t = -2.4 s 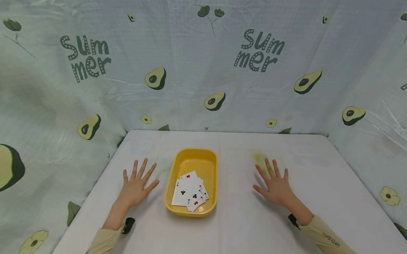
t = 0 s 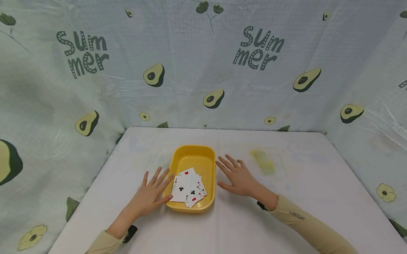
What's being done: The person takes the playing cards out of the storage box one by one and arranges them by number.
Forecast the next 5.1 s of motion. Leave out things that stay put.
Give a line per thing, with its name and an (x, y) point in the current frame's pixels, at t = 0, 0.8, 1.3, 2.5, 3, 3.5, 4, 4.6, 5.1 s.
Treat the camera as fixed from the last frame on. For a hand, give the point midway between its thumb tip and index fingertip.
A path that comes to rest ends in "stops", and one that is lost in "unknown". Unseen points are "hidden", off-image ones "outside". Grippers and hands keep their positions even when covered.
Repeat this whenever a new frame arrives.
ace of clubs playing card: (181, 188) (181, 188) (181, 188) (181, 188) (182, 189) (182, 189) (183, 187) (185, 183) (188, 181)
right hand: (214, 172) (195, 180) (185, 184) (177, 192) (178, 194) (178, 191) (179, 188) (181, 184) (184, 182)

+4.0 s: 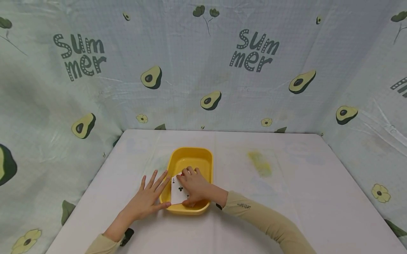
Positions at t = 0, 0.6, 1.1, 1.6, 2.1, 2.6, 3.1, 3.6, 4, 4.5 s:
ace of clubs playing card: (181, 189) (182, 184) (185, 183) (192, 178) (206, 173) (220, 165) (228, 160) (231, 159) (232, 158) (233, 155)
right hand: (176, 190) (178, 186) (181, 184) (189, 179) (203, 174) (216, 166) (224, 161) (227, 160) (229, 159) (229, 155)

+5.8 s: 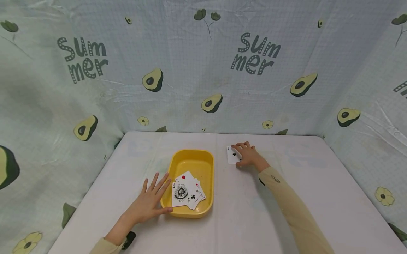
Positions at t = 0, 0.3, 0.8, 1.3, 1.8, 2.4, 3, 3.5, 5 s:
right hand: (231, 155) (231, 155) (232, 156) (231, 155) (227, 156) (217, 161) (204, 168) (190, 177) (179, 193)

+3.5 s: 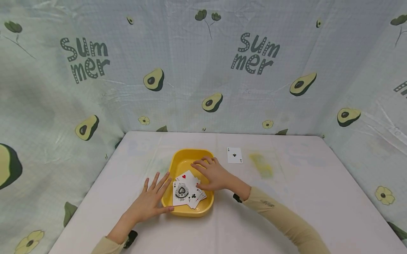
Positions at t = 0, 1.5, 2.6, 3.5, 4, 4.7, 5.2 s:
ace of spades playing card: (182, 192) (182, 192) (183, 191) (185, 188) (189, 185) (195, 181) (202, 174)
right hand: (190, 175) (179, 192) (180, 192) (182, 189) (185, 186) (191, 182) (200, 175)

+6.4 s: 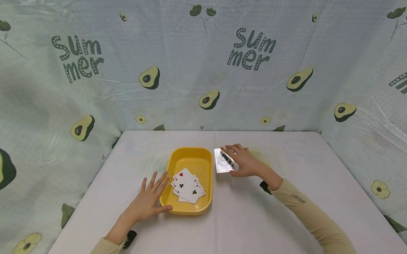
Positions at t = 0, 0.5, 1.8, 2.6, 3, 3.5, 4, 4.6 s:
ace of spades playing card: (225, 160) (233, 154) (246, 150) (254, 153) stops
right hand: (222, 160) (232, 154) (244, 150) (251, 152) (252, 152) unknown

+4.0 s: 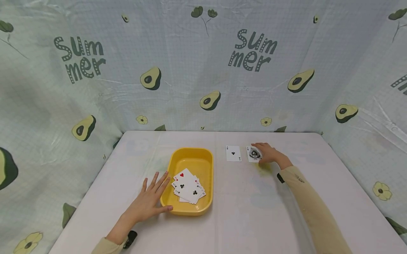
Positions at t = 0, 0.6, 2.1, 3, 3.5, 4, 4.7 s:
right hand: (252, 153) (249, 153) (229, 162) (209, 169) (198, 174) (191, 179) (188, 191)

